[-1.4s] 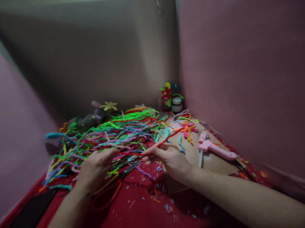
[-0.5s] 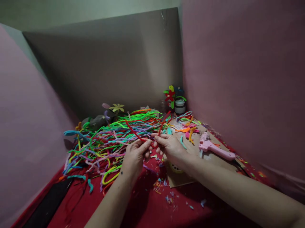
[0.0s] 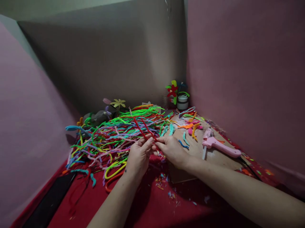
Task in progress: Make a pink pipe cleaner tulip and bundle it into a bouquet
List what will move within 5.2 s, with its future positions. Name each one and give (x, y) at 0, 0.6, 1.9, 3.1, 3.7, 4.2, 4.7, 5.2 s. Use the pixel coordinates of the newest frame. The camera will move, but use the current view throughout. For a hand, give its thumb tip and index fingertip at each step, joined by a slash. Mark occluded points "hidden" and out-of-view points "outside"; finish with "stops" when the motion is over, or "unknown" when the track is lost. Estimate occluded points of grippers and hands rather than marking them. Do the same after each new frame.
red pipe cleaner: (150, 136) (142, 139) (145, 139) (147, 142) (149, 142) (152, 146) (149, 149) (149, 148)
left hand: (155, 139)/(155, 135) (147, 138)/(148, 138) (151, 141)/(150, 146) (153, 142)/(151, 146) (153, 144)/(152, 148) (152, 149)/(157, 147) (155, 152)/(150, 158) (152, 149)/(153, 146)
right hand: (155, 144)/(154, 152) (155, 144)/(152, 146) (152, 154)/(154, 151) (154, 153)/(155, 155) (156, 150)/(156, 153) (157, 152)/(158, 154) (157, 152)/(156, 156) (156, 147)/(156, 151)

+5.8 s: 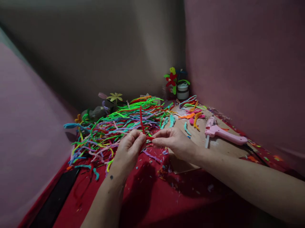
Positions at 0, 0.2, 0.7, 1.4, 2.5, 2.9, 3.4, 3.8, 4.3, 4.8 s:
red pipe cleaner: (145, 135) (146, 135) (148, 140) (151, 144) (151, 146) (152, 138) (157, 137) (152, 131) (153, 134) (156, 136)
left hand: (148, 136)/(146, 144) (147, 137)/(146, 144) (151, 143)/(148, 151) (151, 141)/(151, 144) (149, 143)/(150, 147) (152, 143)/(150, 146) (161, 148)/(155, 155) (152, 139)/(150, 139) (155, 141)/(154, 142) (159, 146)/(157, 148)
right hand: (153, 142)/(152, 145) (154, 142)/(155, 146) (153, 142)/(147, 144) (153, 149)/(155, 153) (153, 151)/(161, 157) (153, 143)/(159, 148) (156, 136)/(159, 136) (156, 137)/(159, 137) (156, 139)/(159, 140) (156, 139)/(159, 141)

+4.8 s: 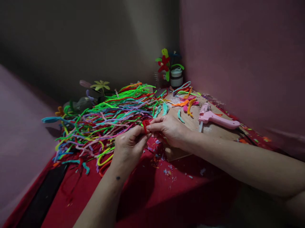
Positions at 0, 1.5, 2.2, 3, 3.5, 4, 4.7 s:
left hand: (150, 135)/(148, 138) (155, 136)/(153, 136) (146, 131)/(144, 131) (147, 132)/(144, 136) (148, 133)/(144, 137) (148, 133)/(145, 137) (149, 132)/(147, 135)
right hand: (146, 129)/(150, 131) (148, 124)/(154, 126) (148, 130)/(149, 133) (148, 122)/(150, 126) (150, 125)/(151, 131) stops

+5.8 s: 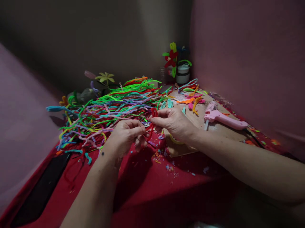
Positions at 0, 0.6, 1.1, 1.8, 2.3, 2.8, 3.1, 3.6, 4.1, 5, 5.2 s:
red pipe cleaner: (153, 122) (149, 128) stops
left hand: (148, 131)/(146, 134) (149, 122)/(148, 124) (146, 122)/(146, 121) (148, 124)/(147, 128) (147, 126)/(145, 129) (148, 123)/(143, 130) (148, 122)/(145, 128) (151, 126)/(148, 129) (147, 123)/(146, 125) (146, 122)/(148, 122) (148, 122)/(148, 125)
right hand: (151, 121)/(152, 124) (148, 133)/(151, 138) (149, 129)/(151, 137) (148, 135)/(153, 138) (148, 134)/(154, 138) (150, 134)/(155, 138) (147, 135)/(155, 136) stops

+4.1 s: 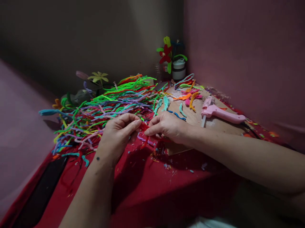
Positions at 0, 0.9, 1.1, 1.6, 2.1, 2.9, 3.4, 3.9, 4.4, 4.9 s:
red pipe cleaner: (144, 127) (144, 126) (144, 127) (144, 128) (147, 118) (148, 114) (148, 116) (149, 117) (148, 117) (146, 117)
left hand: (142, 122)/(141, 124) (141, 122)/(143, 121) (143, 121)/(144, 124) (145, 122)/(143, 127) (149, 125)/(146, 131) (150, 120)/(150, 124) (148, 125)/(149, 122) (148, 124)/(148, 126) (150, 121)/(146, 126) (148, 121)/(142, 126)
right hand: (145, 134)/(152, 135) (144, 133)/(152, 135) (144, 133)/(152, 135) (145, 132)/(151, 136) (146, 123)/(152, 126) (147, 116)/(150, 122) (151, 122)/(154, 122) (151, 125)/(152, 125) (147, 115)/(150, 119) (148, 111)/(149, 114)

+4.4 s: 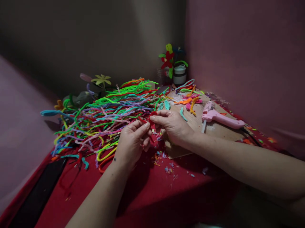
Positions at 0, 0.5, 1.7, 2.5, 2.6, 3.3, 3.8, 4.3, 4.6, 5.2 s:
left hand: (153, 124)/(148, 129) (150, 124)/(144, 129) (152, 126)/(147, 132) (153, 127)/(148, 134) (153, 127)/(147, 134) (152, 126)/(144, 133) (148, 124)/(147, 125) (150, 125)/(147, 122) (149, 128)/(152, 125) (149, 130)/(150, 129)
right hand: (150, 118)/(152, 122) (151, 114)/(151, 118) (150, 117)/(153, 125) (150, 114)/(157, 127) (150, 113)/(158, 127) (148, 121)/(154, 125) (147, 121)/(147, 125) (148, 123)/(151, 125) (149, 123)/(155, 125) (149, 123)/(155, 127)

